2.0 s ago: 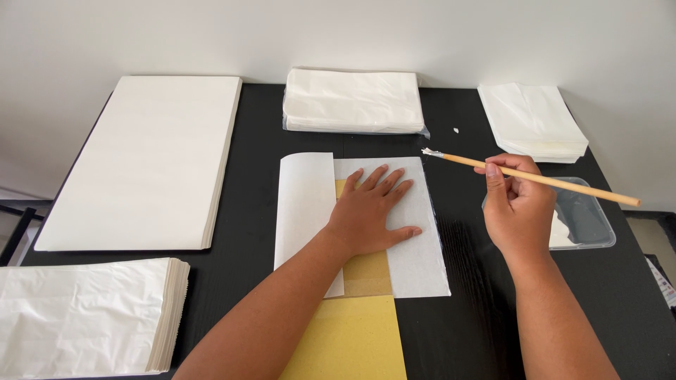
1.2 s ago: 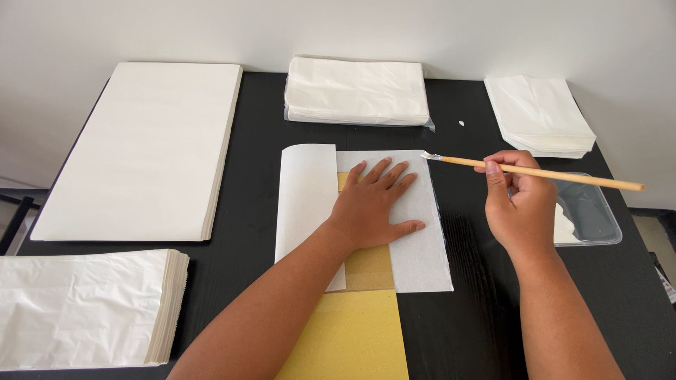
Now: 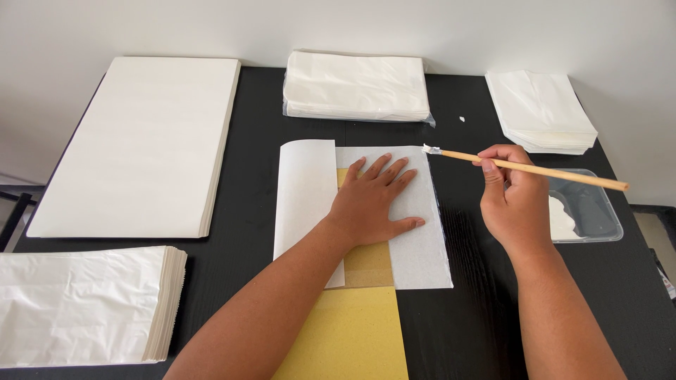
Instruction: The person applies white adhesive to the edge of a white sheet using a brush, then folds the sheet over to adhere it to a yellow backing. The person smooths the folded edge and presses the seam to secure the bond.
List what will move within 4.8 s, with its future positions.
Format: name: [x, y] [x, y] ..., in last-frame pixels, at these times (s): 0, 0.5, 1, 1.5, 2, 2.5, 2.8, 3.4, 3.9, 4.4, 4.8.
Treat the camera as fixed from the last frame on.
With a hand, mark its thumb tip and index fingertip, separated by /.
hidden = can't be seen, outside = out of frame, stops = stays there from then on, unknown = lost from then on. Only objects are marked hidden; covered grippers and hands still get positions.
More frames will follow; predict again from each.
wooden-handled glue brush: [526, 168] [535, 167] [521, 171] [535, 171] [553, 166] [544, 170] [552, 169] [535, 170] [542, 170] [554, 167] [555, 167]
right hand: [491, 160]/[483, 159] [494, 158]/[485, 158] [487, 160]/[477, 162] [492, 162]/[485, 164] [500, 163]/[493, 167] [497, 164]/[490, 167] [502, 164]/[495, 168] [492, 164]/[483, 166] [496, 165]/[487, 168] [501, 168]/[494, 175] [508, 171]/[500, 181]

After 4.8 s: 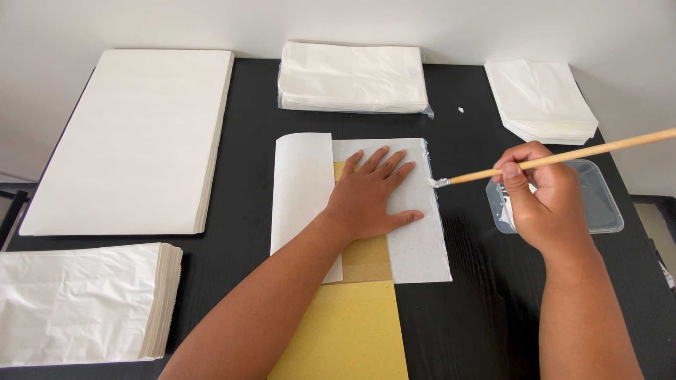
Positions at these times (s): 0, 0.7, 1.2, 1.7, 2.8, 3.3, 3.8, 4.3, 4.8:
wooden-handled glue brush: [556, 158] [561, 165] [553, 173] [543, 190] [557, 178] [565, 171] [562, 175] [593, 177] [619, 170]
left hand: [421, 214]/[413, 163] [421, 214]/[413, 163] [421, 214]/[413, 164] [421, 214]/[413, 163] [421, 214]/[412, 164] [421, 214]/[412, 163] [421, 214]/[413, 163] [422, 213]/[413, 164] [444, 209]/[437, 192]
right hand: [507, 163]/[499, 173] [520, 173]/[514, 186] [515, 198]/[510, 216] [498, 218]/[514, 245] [506, 204]/[513, 226] [512, 197]/[516, 216] [516, 193]/[516, 211] [626, 151]/[626, 158] [637, 149]/[630, 180]

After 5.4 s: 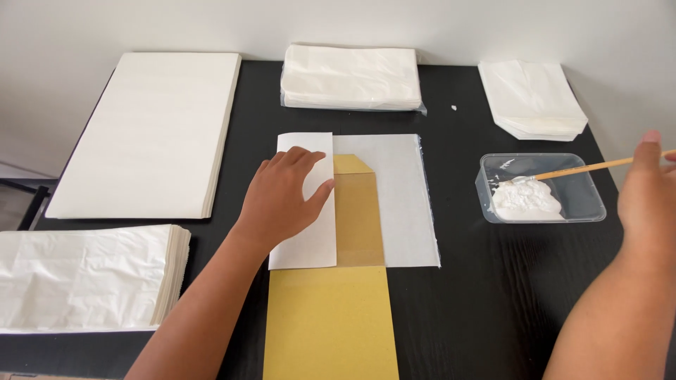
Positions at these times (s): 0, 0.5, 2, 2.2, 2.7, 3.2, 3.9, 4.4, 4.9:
wooden-handled glue brush: [594, 167] [567, 177] stops
white paper sheet: [334, 201] [325, 201] [303, 206] [299, 206] stops
left hand: [332, 179]/[325, 154] [331, 198]/[321, 169] [332, 198]/[318, 170] [333, 198]/[318, 169] [313, 193]/[324, 170] [321, 183]/[331, 164] [330, 191]/[331, 165] [329, 190]/[332, 162] [325, 184]/[327, 157]
right hand: [640, 139]/[647, 162] [430, 271]/[427, 257] [385, 255]/[388, 251] [383, 255]/[382, 258] [366, 264]/[366, 271] [367, 269]/[366, 271] [364, 266]/[369, 262] [351, 270]/[351, 269] [351, 272]/[339, 259]

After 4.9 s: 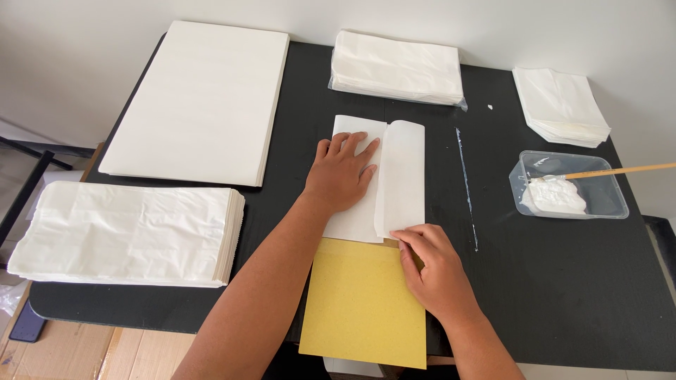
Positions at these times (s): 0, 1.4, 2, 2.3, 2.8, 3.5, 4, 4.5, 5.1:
left hand: [372, 166]/[375, 141] [377, 167]/[380, 140] [382, 159]/[384, 153] [388, 160]/[382, 150] [399, 158]/[395, 136] [399, 181]/[399, 161] [385, 271]/[381, 239] [379, 268]/[381, 238] [380, 264]/[379, 236]
right hand: [403, 247]/[392, 234] [398, 256]/[378, 241] [398, 255]/[378, 242] [398, 255]/[379, 243] [399, 255]/[378, 243] [399, 257]/[378, 244] [395, 259]/[380, 247] [399, 222]/[388, 198] [399, 187]/[387, 190]

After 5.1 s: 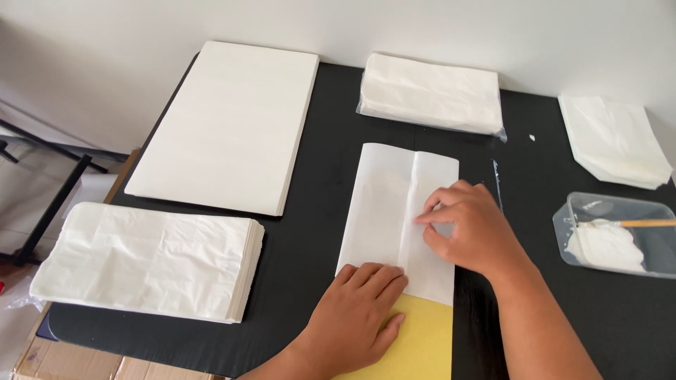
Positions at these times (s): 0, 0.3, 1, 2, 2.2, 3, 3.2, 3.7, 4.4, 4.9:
right hand: [427, 223]/[414, 225] [423, 233]/[408, 230] [418, 256]/[399, 235] [428, 231]/[400, 204] [428, 224]/[399, 198] [426, 212]/[401, 185] [424, 206]/[400, 178] [418, 200]/[399, 169] [417, 174]/[397, 141] [390, 215]/[407, 146]

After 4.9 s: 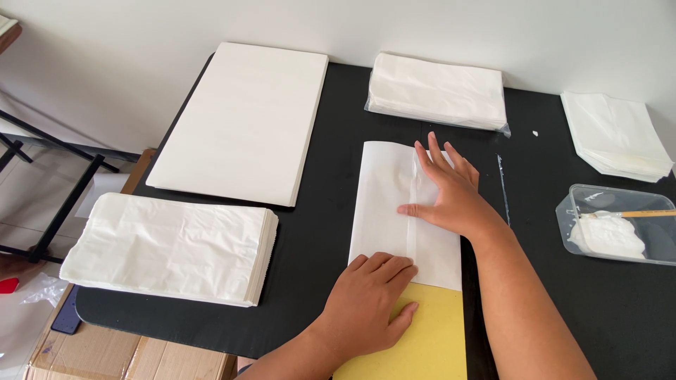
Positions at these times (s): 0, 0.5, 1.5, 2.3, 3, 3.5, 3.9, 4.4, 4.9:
white paper sheet: [408, 212] [409, 212] [417, 228] [419, 227] [424, 233] [419, 229] stops
left hand: [415, 305]/[413, 272] [418, 312]/[416, 273] [428, 330]/[427, 281] [434, 334]/[404, 304] [427, 324]/[414, 297] [426, 230]/[433, 196] [428, 230]/[434, 194] [447, 177]/[433, 146] [450, 184]/[435, 156]
right hand: [399, 208]/[415, 142] [407, 178]/[428, 131] [414, 167]/[435, 131] [430, 238]/[418, 224] [426, 260]/[427, 241] [418, 304]/[425, 253] [409, 287]/[431, 260] [411, 287]/[443, 273] [412, 289]/[447, 279]

